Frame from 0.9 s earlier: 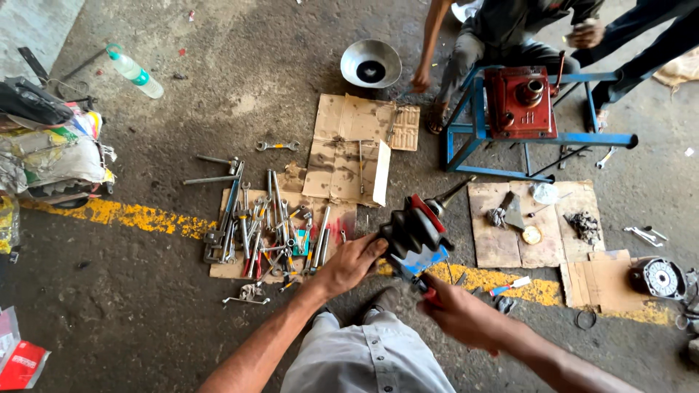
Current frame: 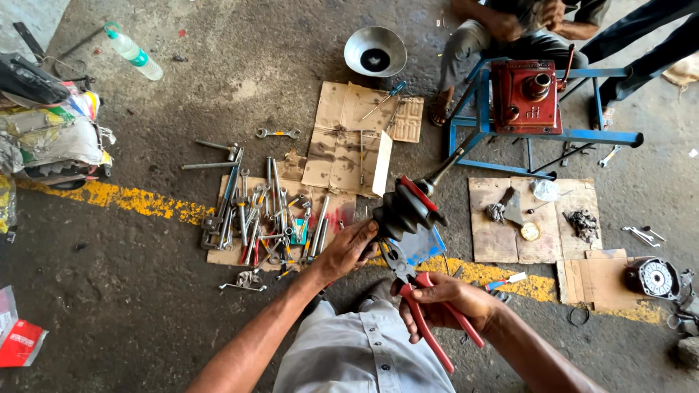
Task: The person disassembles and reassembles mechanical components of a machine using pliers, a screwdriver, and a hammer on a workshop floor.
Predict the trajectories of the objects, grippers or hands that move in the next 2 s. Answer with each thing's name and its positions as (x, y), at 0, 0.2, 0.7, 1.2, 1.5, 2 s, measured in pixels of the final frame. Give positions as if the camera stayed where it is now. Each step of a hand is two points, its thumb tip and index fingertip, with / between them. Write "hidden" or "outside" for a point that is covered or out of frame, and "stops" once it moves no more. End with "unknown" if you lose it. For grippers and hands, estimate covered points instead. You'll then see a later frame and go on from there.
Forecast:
drive shaft with black rubber boot: (405, 209) (409, 213) (401, 203) (410, 207) (405, 216) (394, 199)
red-handled pliers: (422, 299) (420, 303) (430, 281) (428, 297) (420, 279) (423, 281)
left hand: (373, 226)/(383, 239) (373, 229)/(382, 247) (372, 222)/(375, 232) (377, 226)/(390, 231) (375, 230)/(380, 240) (365, 216)/(367, 236)
right hand: (414, 290)/(400, 300) (408, 295)/(403, 304) (417, 282)/(411, 268) (413, 288)/(406, 297) (417, 282)/(416, 284) (413, 282)/(403, 279)

